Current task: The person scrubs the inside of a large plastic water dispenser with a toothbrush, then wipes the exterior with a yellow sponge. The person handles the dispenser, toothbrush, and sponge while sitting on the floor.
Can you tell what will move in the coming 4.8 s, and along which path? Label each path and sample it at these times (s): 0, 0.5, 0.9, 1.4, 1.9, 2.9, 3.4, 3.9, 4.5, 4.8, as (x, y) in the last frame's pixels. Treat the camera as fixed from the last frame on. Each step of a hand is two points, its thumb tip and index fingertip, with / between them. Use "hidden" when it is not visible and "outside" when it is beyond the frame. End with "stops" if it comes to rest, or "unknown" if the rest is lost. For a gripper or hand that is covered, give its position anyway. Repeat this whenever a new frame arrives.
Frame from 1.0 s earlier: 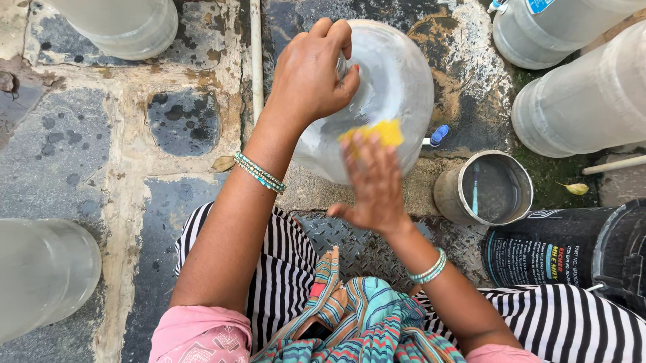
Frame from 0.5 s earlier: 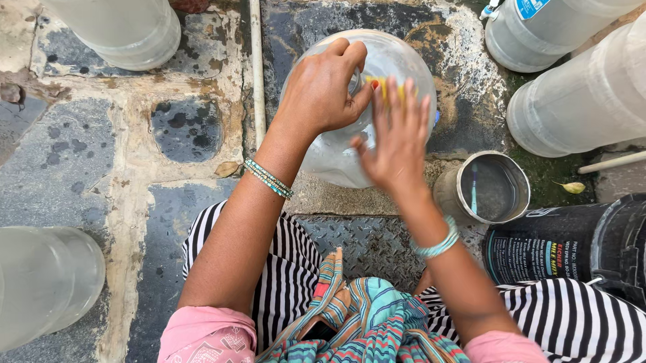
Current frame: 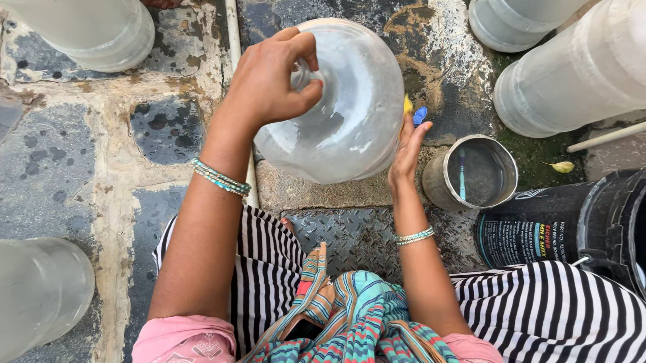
large clear plastic water dispenser with blue tap: (331, 101) (336, 98) (334, 94) (331, 98) (328, 103) hidden hidden (328, 115) (338, 125) (337, 121)
yellow sponge: (407, 105) (393, 117) (396, 117) (409, 138) (419, 141) (382, 124) (383, 116) (383, 108) (378, 82) (382, 74)
left hand: (317, 83)/(308, 69) (293, 79)/(290, 66) (282, 71)/(279, 60) unknown
right hand: (426, 130)/(410, 114) (398, 164)/(398, 121) (397, 157)/(398, 125) (416, 141)/(406, 133) (424, 143)/(409, 133) (363, 170)/(379, 129) (438, 157)/(415, 163) (386, 166)/(393, 116) (400, 118)/(383, 72) (382, 116)/(378, 77)

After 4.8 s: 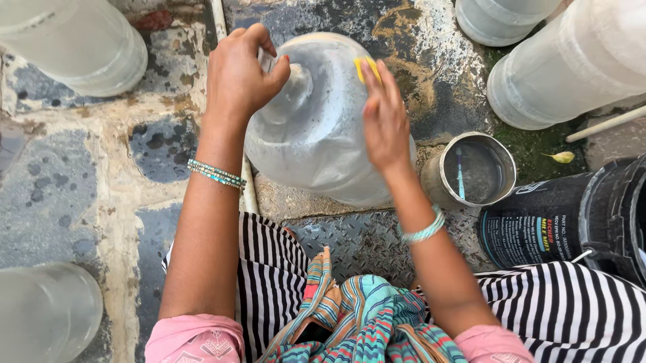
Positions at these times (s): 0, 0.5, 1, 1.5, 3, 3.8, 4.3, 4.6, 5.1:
large clear plastic water dispenser with blue tap: (328, 119) (317, 117) (313, 112) (317, 112) (328, 106) (320, 104) (314, 103) (321, 105) (338, 103)
yellow sponge: (367, 70) (332, 84) (359, 122) (375, 98) (479, 166) (409, 137) (419, 144) (466, 164) (468, 185)
left hand: (284, 59)/(265, 53) (283, 59)/(266, 54) (281, 60)/(267, 54) (282, 62)/(268, 56) (270, 59)/(268, 49) unknown
right hand: (370, 109)/(364, 74) (307, 140)/(315, 95) (324, 177)/(349, 126) (369, 138)/(380, 93) (476, 160)/(480, 154) (416, 135)/(416, 125) (419, 145)/(422, 135) (449, 146)/(463, 134) (383, 22)/(419, 4)

